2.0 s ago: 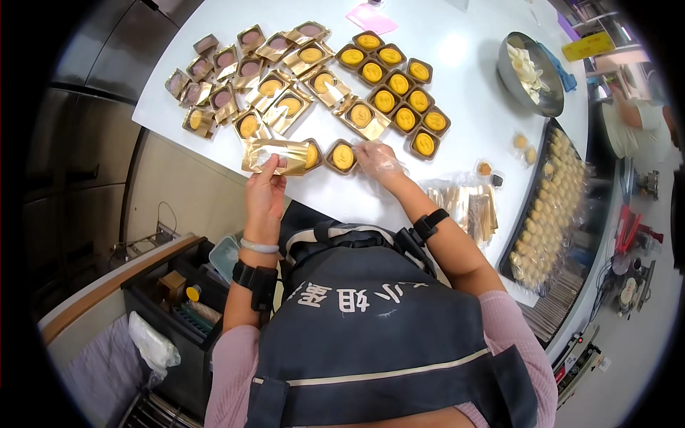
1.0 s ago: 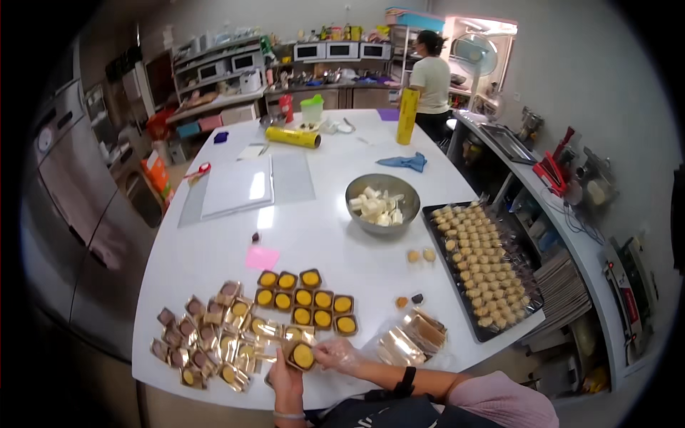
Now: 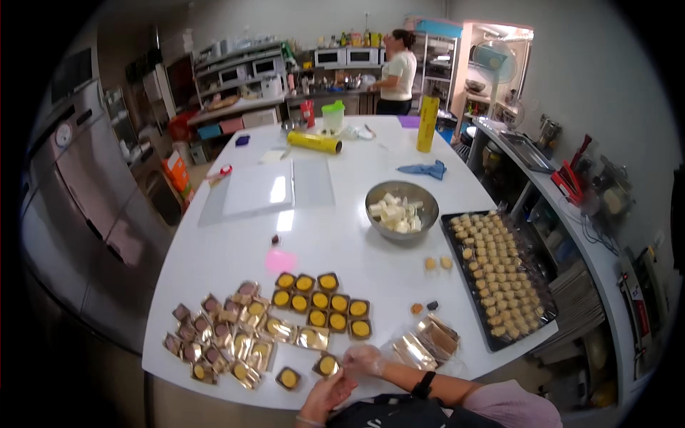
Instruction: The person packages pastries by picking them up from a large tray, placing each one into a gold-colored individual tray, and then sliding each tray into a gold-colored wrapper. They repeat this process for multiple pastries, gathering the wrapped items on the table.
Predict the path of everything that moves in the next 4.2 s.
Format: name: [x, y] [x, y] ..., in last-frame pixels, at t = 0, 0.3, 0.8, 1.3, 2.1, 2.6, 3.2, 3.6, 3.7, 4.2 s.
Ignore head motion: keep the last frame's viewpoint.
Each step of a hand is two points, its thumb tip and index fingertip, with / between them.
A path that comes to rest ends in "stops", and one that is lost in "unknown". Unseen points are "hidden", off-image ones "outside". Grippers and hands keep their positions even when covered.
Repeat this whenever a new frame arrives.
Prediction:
gold foil wrapper: hidden hidden hidden hidden [436, 297] [346, 365] [317, 377] [282, 362] [277, 378] [251, 389]
left hand: [336, 367]/[345, 370] [340, 361]/[348, 368] [337, 366]/[350, 374] [330, 373]/[342, 379] [344, 368]/[353, 372] [344, 370]/[347, 369] [315, 379]/[321, 377] [282, 376]/[286, 369] [279, 378]/[280, 372] [249, 390]/[251, 388]
right hand: [342, 363]/[344, 359] [362, 352]/[366, 346] [431, 324]/[437, 322] [440, 320]/[443, 317] [442, 303]/[444, 301] [339, 353]/[340, 352] [294, 361]/[309, 360] [292, 352]/[297, 354] [288, 361]/[295, 364] [296, 371]/[301, 370]

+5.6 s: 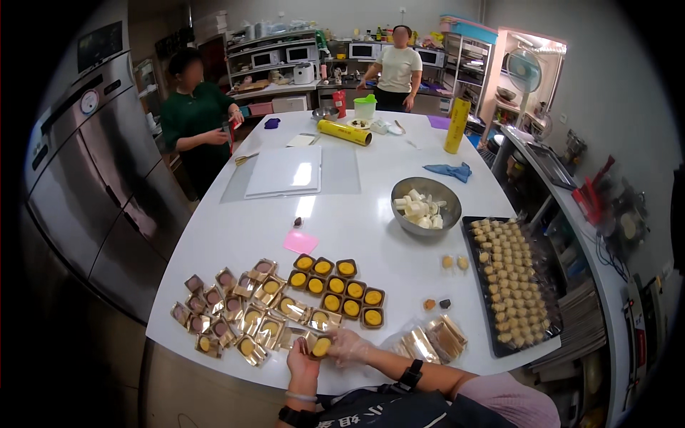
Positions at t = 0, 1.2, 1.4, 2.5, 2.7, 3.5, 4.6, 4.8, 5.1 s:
gold foil wrapper: [296, 339] [303, 318] [301, 319] [308, 328] [311, 329] [325, 346] [287, 354] stops
yellow pastry in tray: [320, 347] [339, 322] [335, 323] [333, 336] [330, 340] [324, 345] [285, 355] stops
left hand: [293, 341]/[301, 337] [291, 320]/[297, 318] [290, 320]/[295, 318] [313, 327]/[319, 323] [316, 329]/[324, 326] [334, 350]/[342, 351] [345, 353]/[343, 351] [357, 358]/[359, 342] [340, 356]/[340, 342]
right hand: [325, 348]/[320, 334] [341, 322]/[338, 316] [338, 320]/[335, 316] [335, 335]/[339, 329] [335, 340]/[340, 332] [345, 347]/[340, 342] [451, 325]/[458, 320] [450, 326]/[457, 322] [453, 325]/[459, 326]

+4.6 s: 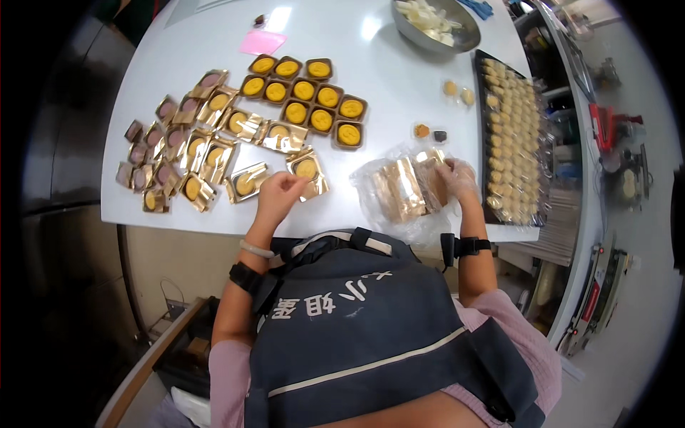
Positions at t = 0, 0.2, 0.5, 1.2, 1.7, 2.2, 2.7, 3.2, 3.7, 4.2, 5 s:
gold foil wrapper: [307, 173] [313, 186] [300, 185] [262, 181] stops
gold-wrapped yellow pastry: [280, 136] [280, 136] [274, 138] [262, 136] stops
gold foil wrapper: [432, 163] [429, 167] [432, 174] [426, 180] [437, 175] [307, 121] [279, 155] [264, 168] [268, 155] [278, 155] [316, 170]
yellow pastry in tray: [348, 135] [348, 135] [348, 135] [348, 135] [348, 135] [348, 135] [348, 135] [348, 139] [318, 145] [305, 167] [313, 165]
left hand: [306, 187]/[303, 184] [321, 194]/[325, 171] [300, 190]/[301, 171] [304, 188]/[294, 173] [330, 192]/[328, 186] [323, 129]/[330, 120] [280, 154]/[290, 151] [263, 166]/[269, 161] [263, 151]/[271, 147] [268, 151]/[276, 144] [317, 172]/[326, 166]
right hand: [438, 166]/[446, 162] [436, 167]/[443, 164] [439, 167]/[445, 169] [431, 155]/[435, 158] [449, 152]/[449, 151] [340, 128]/[341, 140] [318, 161]/[319, 168] [358, 132]/[360, 131] [337, 142]/[330, 144] [328, 159]/[326, 169] [332, 173]/[327, 161]

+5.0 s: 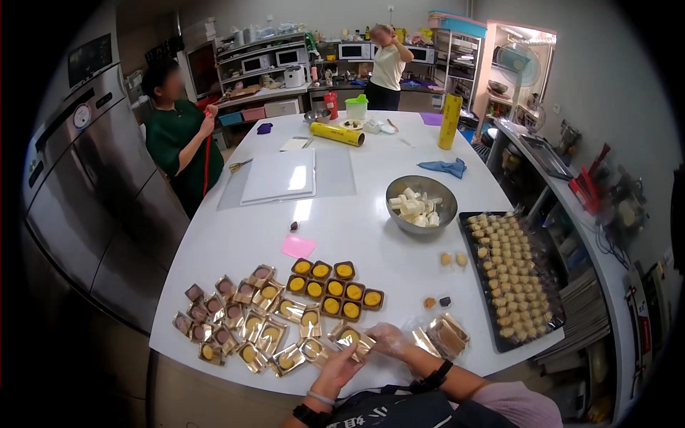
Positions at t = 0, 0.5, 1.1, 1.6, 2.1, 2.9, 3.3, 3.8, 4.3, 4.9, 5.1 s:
gold foil wrapper: hidden hidden [445, 331] [446, 333] [447, 333] [447, 336] [449, 331] [421, 299] [320, 338] [309, 328] [318, 323]
yellow pastry in tray: [372, 299] [372, 299] [372, 299] [372, 299] [372, 299] [372, 299] [372, 299] [372, 299] [372, 299] [363, 306] [355, 314]
left hand: [354, 344]/[360, 340] [365, 349]/[368, 353] [357, 359]/[361, 367] [369, 354]/[373, 366] [368, 355]/[373, 364] [364, 353]/[370, 360] [361, 352]/[366, 357] [380, 359]/[387, 360] [320, 336]/[321, 334] [306, 328]/[310, 326] [312, 324]/[316, 323]
right hand: [365, 344]/[361, 336] [412, 329]/[415, 326] [445, 319]/[449, 317] [448, 320]/[451, 320] [447, 320]/[451, 324] [445, 323]/[449, 325] [449, 312]/[451, 316] [447, 290]/[443, 289] [366, 313]/[369, 314] [376, 299]/[374, 303] [370, 310]/[367, 311]

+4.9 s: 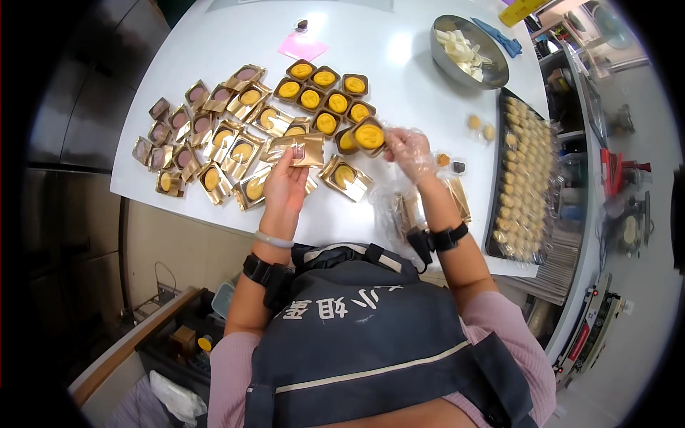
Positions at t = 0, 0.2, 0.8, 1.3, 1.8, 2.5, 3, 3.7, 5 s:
gold foil wrapper: [293, 150] [306, 145] [307, 147] [347, 168] [411, 129] [403, 133] stops
yellow pastry in tray: [369, 136] [359, 144] [339, 172] [348, 166] [411, 123] [403, 129] stops
gold foil wrapper: hidden hidden hidden hidden hidden [448, 199] [446, 199] [335, 153] [303, 155]
yellow pastry in tray: [347, 141] [347, 141] [347, 141] [347, 141] [347, 141] [347, 141] [347, 141] [347, 141] [352, 162]
left hand: [289, 150]/[295, 148] [298, 145]/[304, 145] [318, 152]/[327, 150] [364, 177]/[368, 186] [384, 176]/[388, 192] [387, 200]/[386, 199] [379, 196]/[381, 201] [333, 157]/[340, 152] [306, 149]/[308, 144]
right hand: [389, 133]/[384, 137] [381, 145]/[375, 144] [358, 166]/[355, 167] [369, 177]/[369, 161] [412, 140]/[418, 140] [450, 204]/[456, 199] [459, 193]/[461, 194] [366, 168]/[367, 173] [370, 163]/[368, 164]

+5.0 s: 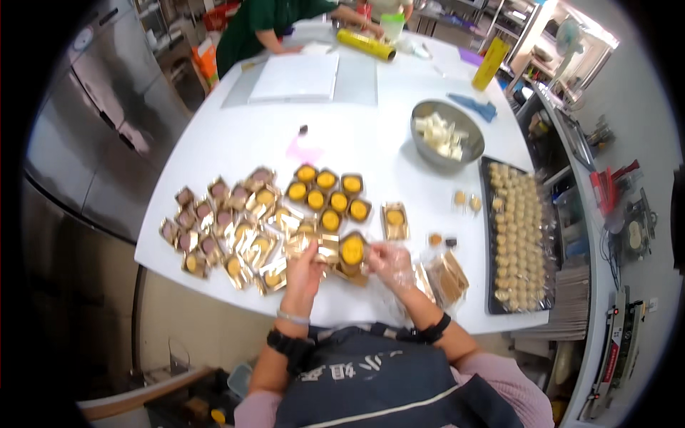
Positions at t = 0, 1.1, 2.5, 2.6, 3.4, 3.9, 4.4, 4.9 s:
gold foil wrapper: [311, 247] [317, 245] [351, 258] [353, 255] [382, 241] stops
yellow pastry in tray: [352, 250] [351, 253] [347, 256] [350, 252] [378, 240] stops
gold foil wrapper: hidden hidden hidden hidden [446, 271] [442, 272] [443, 273] [398, 245]
left hand: [314, 242]/[315, 237] [319, 243]/[322, 240] [358, 265]/[365, 270] [358, 263]/[367, 269] [356, 269]/[364, 271] [356, 271]/[364, 272] unknown
right hand: [367, 250]/[367, 251] [365, 253]/[363, 251] [366, 263]/[367, 260] [368, 262]/[370, 258] [456, 267]/[463, 261] [455, 270]/[459, 273] [459, 271]/[462, 272] [401, 256]/[405, 248]

